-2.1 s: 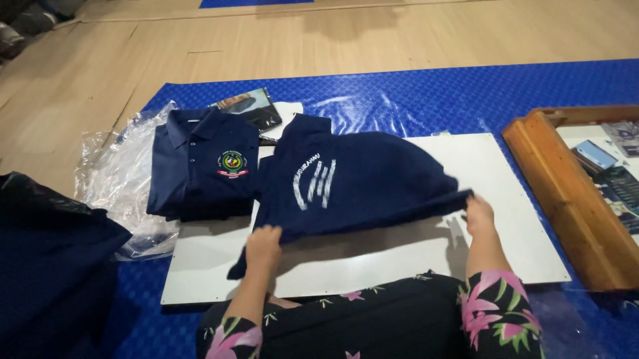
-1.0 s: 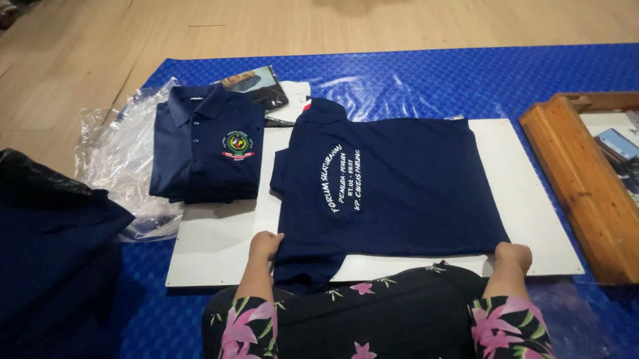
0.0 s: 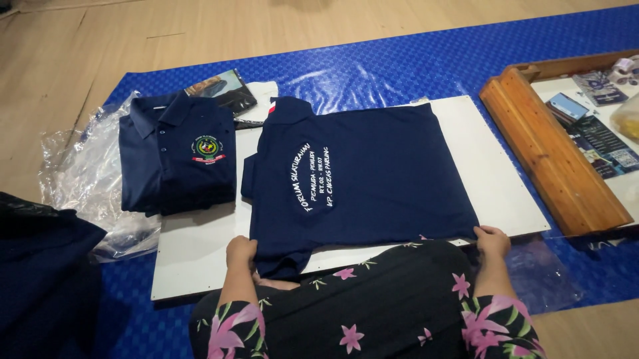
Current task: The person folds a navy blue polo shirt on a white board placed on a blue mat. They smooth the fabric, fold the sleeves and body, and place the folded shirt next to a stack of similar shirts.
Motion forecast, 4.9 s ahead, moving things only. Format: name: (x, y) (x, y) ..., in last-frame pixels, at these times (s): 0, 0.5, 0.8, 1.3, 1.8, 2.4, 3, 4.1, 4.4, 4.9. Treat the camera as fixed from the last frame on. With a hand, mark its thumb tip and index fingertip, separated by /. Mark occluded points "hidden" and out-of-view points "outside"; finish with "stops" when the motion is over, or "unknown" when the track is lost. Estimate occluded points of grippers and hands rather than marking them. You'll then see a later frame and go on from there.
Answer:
left hand: (253, 242)/(249, 245) (255, 238)/(250, 240) (254, 238)/(249, 241) (245, 242)/(244, 243) (258, 264)/(268, 242) (269, 251)/(272, 244) (246, 178)/(253, 192) (256, 202)/(250, 210) (253, 200)/(247, 210) (262, 230)/(257, 228)
right hand: (474, 227)/(482, 226) (471, 226)/(485, 236) (482, 214)/(489, 217) (476, 221)/(486, 220) (473, 221)/(485, 222) (477, 238)/(473, 227) (470, 191)/(474, 197) (462, 188)/(471, 197) (462, 184)/(471, 195) (406, 169)/(409, 155)

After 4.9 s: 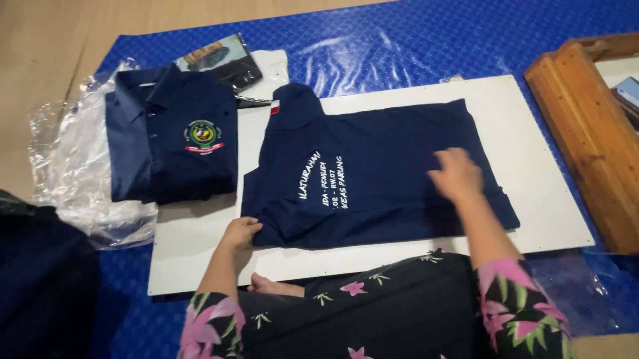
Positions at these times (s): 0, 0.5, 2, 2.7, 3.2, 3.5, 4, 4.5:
left hand: (266, 228)/(262, 224) (267, 219)/(266, 221) (278, 200)/(283, 201) (264, 205)/(266, 219) (271, 217)/(262, 217) (271, 218)/(266, 218) (271, 215)/(266, 217) (232, 220)/(229, 219)
right hand: (433, 171)/(437, 155) (312, 223)/(309, 220) (312, 183)/(315, 167) (322, 256)/(320, 247) (318, 229)/(326, 235) (320, 229)/(329, 229) (330, 221)/(334, 201) (335, 213)/(338, 200)

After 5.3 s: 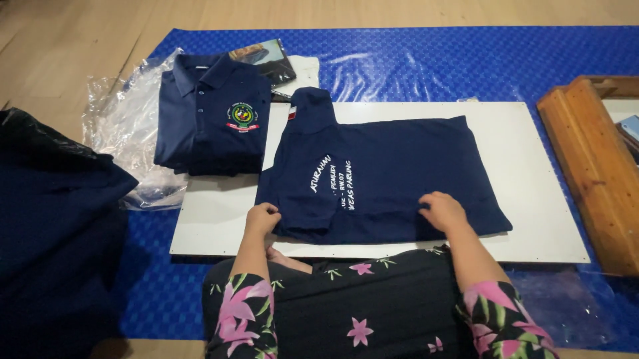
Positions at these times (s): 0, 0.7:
right hand: (422, 211)/(420, 202) (361, 215)/(367, 215)

